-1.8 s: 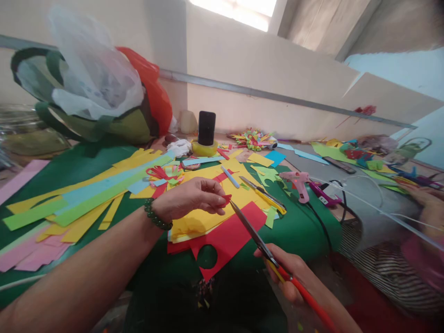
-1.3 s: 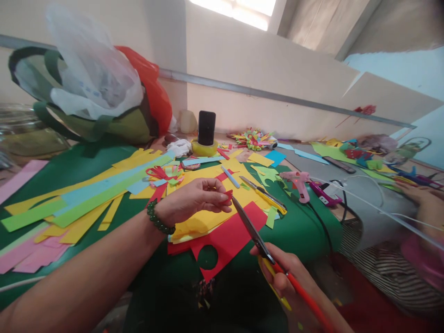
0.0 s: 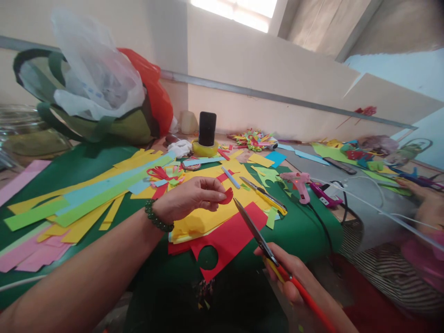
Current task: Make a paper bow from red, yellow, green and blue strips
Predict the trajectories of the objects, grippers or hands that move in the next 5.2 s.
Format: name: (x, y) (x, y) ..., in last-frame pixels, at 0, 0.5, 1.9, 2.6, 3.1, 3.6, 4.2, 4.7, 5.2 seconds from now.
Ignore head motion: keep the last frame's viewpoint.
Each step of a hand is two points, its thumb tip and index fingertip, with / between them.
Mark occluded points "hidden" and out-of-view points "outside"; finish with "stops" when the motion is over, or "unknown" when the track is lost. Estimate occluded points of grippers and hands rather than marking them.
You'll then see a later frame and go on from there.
scissors with red and yellow handles: (274, 261) (274, 266) (273, 276) (274, 271) stops
small red paper circle: (227, 196) (227, 202) (221, 221) (221, 213) (225, 207) (225, 209) (224, 208) (224, 203) (225, 207)
left hand: (231, 198)/(222, 195) (230, 205)/(226, 206) (223, 224)/(223, 224) (225, 218)/(221, 215) (228, 215)/(223, 211) (229, 216)/(223, 211) (228, 214)/(221, 210) (229, 209)/(219, 203) (229, 214)/(219, 211)
right hand: (290, 296)/(254, 263) (286, 295)/(254, 267) (282, 319)/(264, 292) (290, 316)/(263, 281) (287, 300)/(254, 275) (286, 301)/(254, 274) (285, 301)/(256, 274) (291, 306)/(256, 271) (283, 302)/(255, 270)

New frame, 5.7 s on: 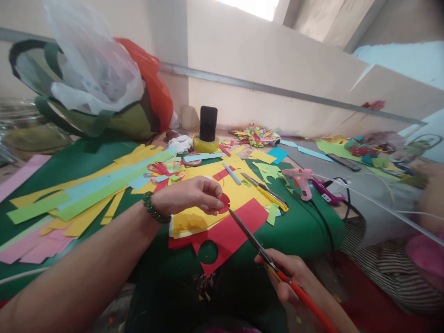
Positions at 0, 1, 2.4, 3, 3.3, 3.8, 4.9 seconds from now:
small red paper circle: (224, 203) (220, 216) (220, 216) (222, 209) stops
left hand: (228, 210)/(219, 207) (223, 227)/(215, 224) (223, 225)/(215, 221) (227, 218)/(218, 213) (227, 218)/(218, 214) (227, 219)/(218, 215) (227, 215)/(222, 211)
right hand: (284, 298)/(255, 268) (290, 320)/(272, 291) (269, 306)/(271, 287) (278, 306)/(261, 279) (287, 311)/(258, 273) (294, 312)/(258, 276) (281, 304)/(255, 272)

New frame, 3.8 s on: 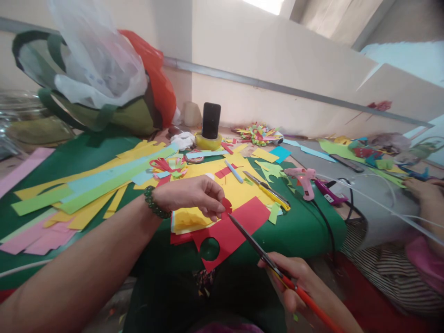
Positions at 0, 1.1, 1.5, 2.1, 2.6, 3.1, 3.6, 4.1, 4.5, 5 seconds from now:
scissors with red and yellow handles: (275, 268) (274, 267) (277, 265) (274, 269) (297, 228) (276, 190) (287, 190) stops
small red paper circle: (226, 206) (227, 204) (226, 203) (227, 202) (221, 184) (218, 172) (216, 167) stops
left hand: (230, 217)/(220, 212) (230, 213)/(225, 208) (229, 210)/(224, 208) (230, 209)/(224, 207) (227, 187)/(221, 186) (222, 174)/(213, 172) (223, 167)/(214, 170) (221, 175)/(222, 170) (226, 167)/(221, 164) (223, 172)/(220, 161)
right hand: (295, 310)/(258, 274) (282, 302)/(256, 270) (298, 307)/(262, 268) (270, 299)/(257, 272) (280, 232)/(281, 220) (271, 186)/(270, 181) (214, 163)/(213, 152) stops

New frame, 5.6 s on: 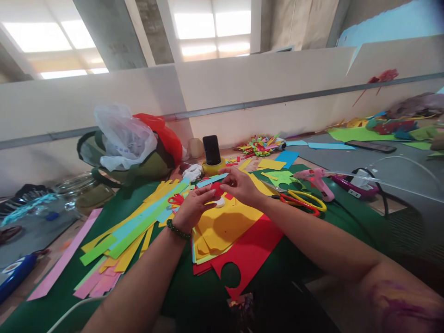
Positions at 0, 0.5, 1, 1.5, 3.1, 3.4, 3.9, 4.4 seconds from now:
scissors with red and yellow handles: (295, 199) (295, 199) (295, 199) (295, 199) (295, 199) (288, 199) (289, 218) (289, 267)
small red paper circle: (217, 190) (218, 191) (217, 192) (216, 193) (219, 198) (218, 200) (219, 202) (223, 211)
left hand: (221, 189)/(214, 190) (220, 192)/(213, 190) (218, 193)/(212, 192) (221, 195)/(214, 195) (222, 196)/(220, 198) (224, 200)/(221, 202) (225, 202)/(221, 205) (230, 214)/(228, 216)
right hand: (221, 186)/(219, 175) (221, 188)/(218, 173) (221, 189)/(217, 173) (218, 191)/(216, 177) (306, 196)/(307, 202) (297, 204)/(290, 191) unknown

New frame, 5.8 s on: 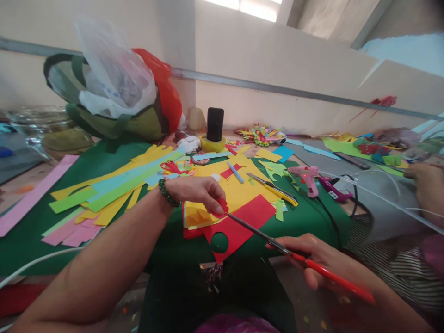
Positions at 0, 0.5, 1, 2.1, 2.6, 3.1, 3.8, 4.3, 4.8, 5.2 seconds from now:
scissors with red and yellow handles: (291, 254) (286, 248) hidden (283, 252) (283, 253) (284, 253) (283, 246) (283, 249) (283, 252) (283, 253)
small red paper circle: (221, 208) (227, 191) (228, 193) (227, 197) (227, 198) (228, 198) (228, 188) (228, 193) (227, 197) (227, 199)
left hand: (225, 219)/(223, 215) (233, 197)/(229, 198) (236, 198)/(230, 199) (233, 202)/(230, 201) (233, 203)/(230, 203) (232, 204)/(229, 203) (232, 192)/(229, 191) (234, 200)/(228, 200) (232, 206)/(229, 202) (232, 208)/(228, 205)
right hand: (317, 291)/(264, 257) (315, 282)/(263, 249) unknown

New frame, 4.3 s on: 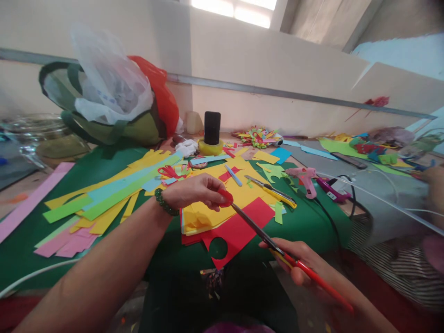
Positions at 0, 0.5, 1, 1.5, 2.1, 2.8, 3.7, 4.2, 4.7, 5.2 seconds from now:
scissors with red and yellow handles: (283, 253) (282, 257) (283, 258) (285, 257) (281, 250) (280, 249) (280, 250) (294, 239) (301, 197) (288, 201)
small red paper circle: (226, 198) (225, 202) (225, 204) (226, 195) (228, 195) (228, 195) (228, 195) (225, 190) (214, 179) (213, 192)
left hand: (232, 205)/(227, 204) (230, 211)/(227, 206) (230, 213)/(226, 210) (231, 201)/(226, 200) (231, 200)/(229, 197) (235, 201)/(230, 196) (234, 200)/(230, 196) (230, 194)/(227, 192) (221, 182)/(214, 183) (217, 192)/(209, 194)
right hand: (300, 279)/(261, 256) (299, 283)/(265, 266) (296, 286)/(265, 268) (302, 292)/(263, 256) (304, 276)/(260, 251) (298, 272)/(260, 251) (304, 274)/(258, 251) (294, 254)/(272, 231) (296, 192)/(298, 185) (284, 193)/(286, 186)

